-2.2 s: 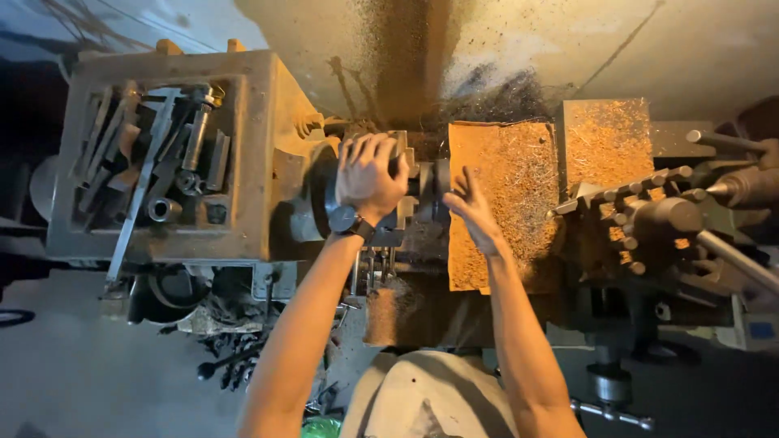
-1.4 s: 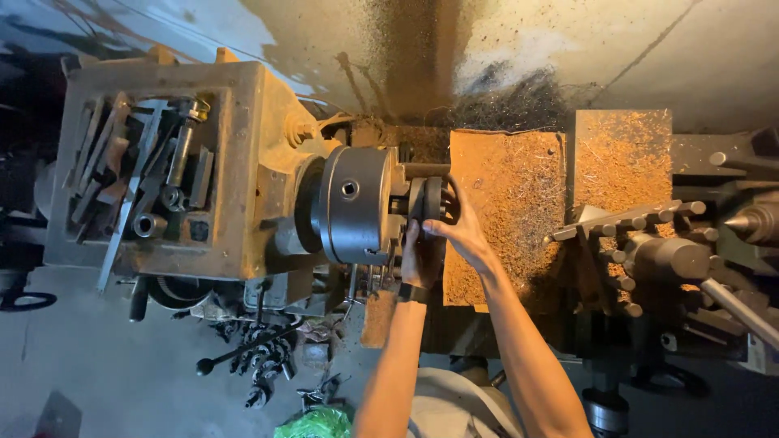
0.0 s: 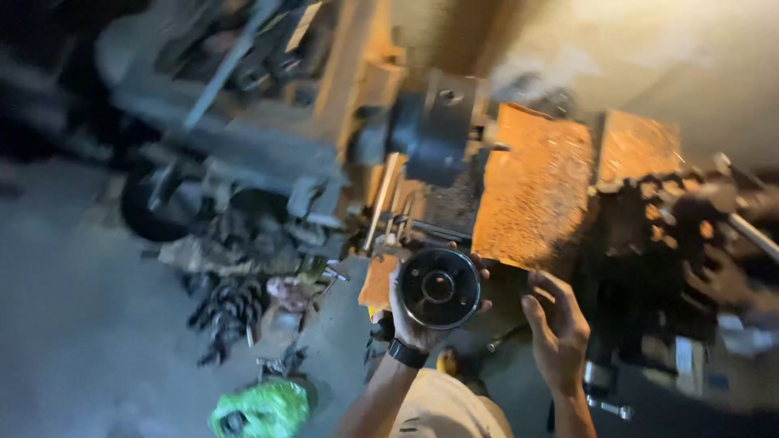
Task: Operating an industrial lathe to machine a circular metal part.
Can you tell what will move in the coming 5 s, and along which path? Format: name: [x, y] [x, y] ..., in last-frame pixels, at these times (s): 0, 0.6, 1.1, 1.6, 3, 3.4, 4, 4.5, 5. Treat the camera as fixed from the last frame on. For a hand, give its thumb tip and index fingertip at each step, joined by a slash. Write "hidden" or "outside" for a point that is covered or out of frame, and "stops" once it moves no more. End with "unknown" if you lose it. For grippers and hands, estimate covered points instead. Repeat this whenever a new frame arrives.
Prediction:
dark round flywheel rotor: [438, 288] outside outside outside hidden hidden hidden hidden hidden
left hand: [398, 262]/[455, 246] outside outside outside outside outside outside outside outside
right hand: [528, 301]/[538, 278] [422, 424]/[421, 420] outside outside [203, 420]/[202, 432] outside outside outside outside

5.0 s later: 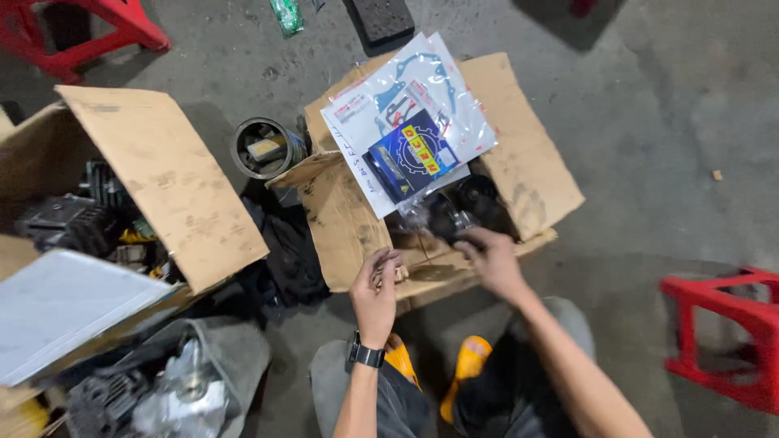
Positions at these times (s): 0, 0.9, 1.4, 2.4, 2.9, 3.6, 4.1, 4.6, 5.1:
shiny round flywheel rotor: [453, 219] outside outside outside outside hidden hidden hidden hidden
left hand: [393, 269]/[389, 255] outside outside outside unknown
right hand: [459, 249]/[460, 240] outside outside outside outside unknown

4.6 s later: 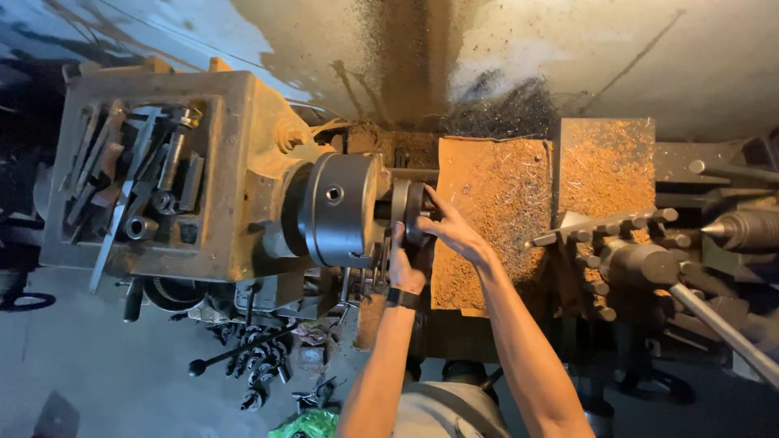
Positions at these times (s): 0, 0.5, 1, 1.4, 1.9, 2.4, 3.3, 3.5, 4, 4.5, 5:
shiny round flywheel rotor: [416, 214] [414, 206] [417, 218] [419, 230] stops
round steel lathe chuck: [343, 209] [343, 209] [343, 209] [343, 209] [343, 209] [345, 214] [347, 211] [338, 220] [364, 225] [378, 224] [362, 230]
short steel spacer sleeve: [141, 229] [141, 229] [141, 229] [151, 212] [287, 249] [449, 220] [427, 216] hidden hidden hidden hidden
small steel washer: hidden hidden hidden hidden hidden hidden hidden hidden [186, 215] [198, 203] [479, 216]
left hand: [397, 224]/[413, 216] [394, 218]/[409, 208] [399, 301]/[397, 282] [326, 349]/[327, 333] [335, 344]/[338, 333] [369, 201]/[343, 166] [376, 196]/[350, 165] [366, 198]/[348, 170] [385, 196]/[369, 177] [406, 197]/[393, 180] [400, 202]/[385, 183]
right hand: [417, 225]/[424, 186] [414, 206]/[425, 184] [299, 204]/[296, 177] [157, 232]/[155, 202] [268, 257]/[282, 237] [440, 231]/[451, 206] [420, 226]/[422, 209] [435, 210]/[439, 189] [189, 220]/[205, 200] [195, 204]/[207, 193] [482, 212]/[485, 207]

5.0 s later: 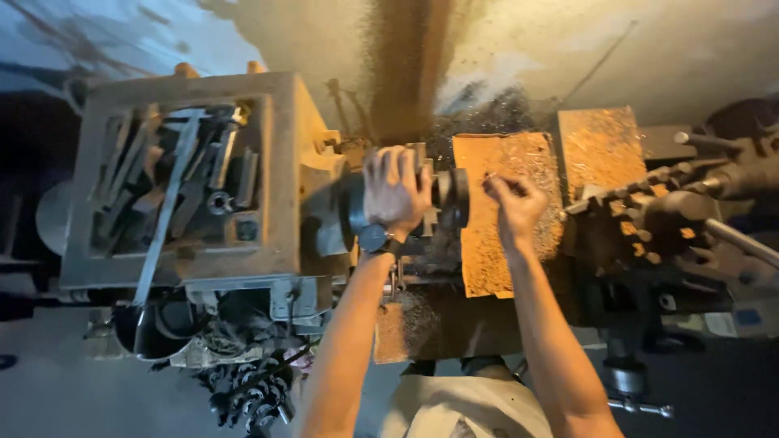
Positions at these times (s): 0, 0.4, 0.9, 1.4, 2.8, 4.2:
round steel lathe chuck: [394, 201] [396, 198] [406, 191] [406, 184] [384, 204] [383, 206]
small steel washer: [491, 183] [470, 210] hidden hidden hidden hidden
small steel nut: [220, 202] [220, 202] [220, 202] [215, 197] [455, 205] [452, 208]
left hand: [429, 169]/[414, 153] [425, 168]/[412, 153] [434, 169]/[418, 143] [426, 161]/[408, 146] [410, 177]/[396, 156] [411, 178]/[399, 160]
right hand: [494, 178]/[495, 174] [474, 215]/[470, 204] [376, 184]/[373, 173] [226, 208]/[224, 188] [454, 213]/[453, 202] [457, 204]/[460, 215]

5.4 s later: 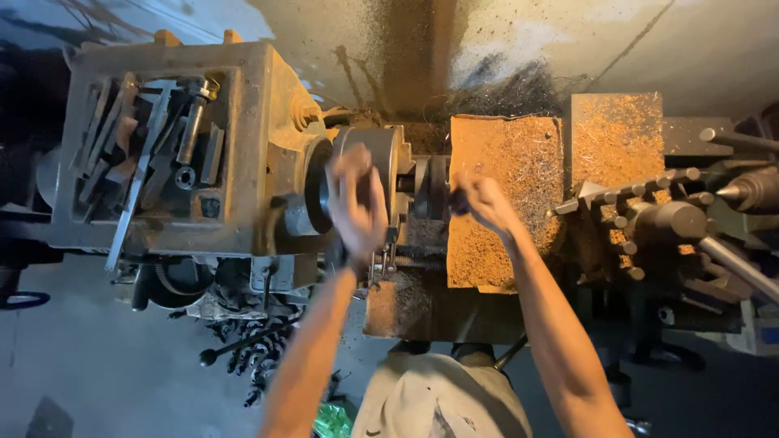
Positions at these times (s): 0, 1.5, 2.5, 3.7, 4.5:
small steel nut: [454, 190] [453, 187] hidden hidden [442, 165]
left hand: [378, 187]/[372, 170] [412, 203]/[423, 193] [426, 207]/[432, 197] [424, 199]/[425, 194] [413, 198]/[418, 188]
right hand: [469, 170]/[459, 194] [445, 183]/[447, 198] [450, 192]/[452, 193] [395, 316]/[398, 317] [463, 202]/[458, 203]

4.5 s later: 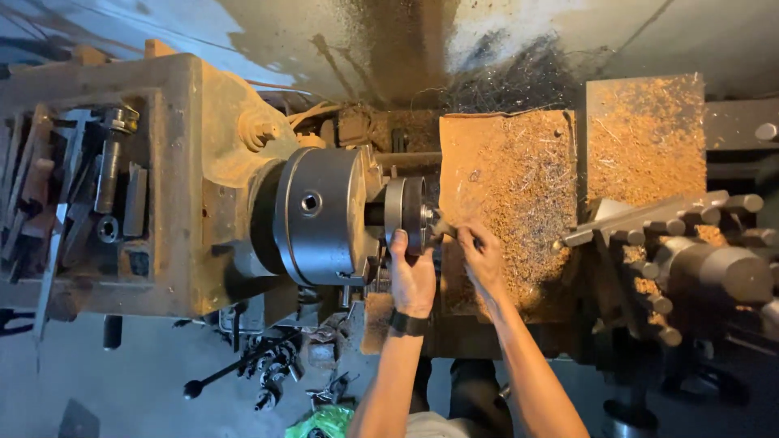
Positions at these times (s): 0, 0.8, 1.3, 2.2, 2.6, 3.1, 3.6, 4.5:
shiny round flywheel rotor: [415, 215] [425, 206] [431, 195] stops
round steel lathe chuck: [326, 217] [326, 217] [326, 217] [326, 217] [326, 217] [343, 205] [347, 197] [343, 177]
open-end steel wrench: [443, 226] [445, 232] [451, 296] [432, 306] [432, 302] [432, 299] [415, 264] hidden
left hand: [399, 234]/[406, 217] [414, 222]/[421, 214] [347, 326]/[339, 318] [262, 307]/[242, 290] [295, 303]/[280, 288] [377, 243]/[332, 189] [371, 218]/[340, 155] [383, 165]/[370, 136]
right hand: [461, 230]/[456, 229] [451, 256]/[449, 262] [456, 323]/[454, 341] [439, 335]/[434, 346] [440, 333]/[436, 346] [437, 331]/[433, 343] [412, 285]/[417, 269] [622, 408]/[621, 403]

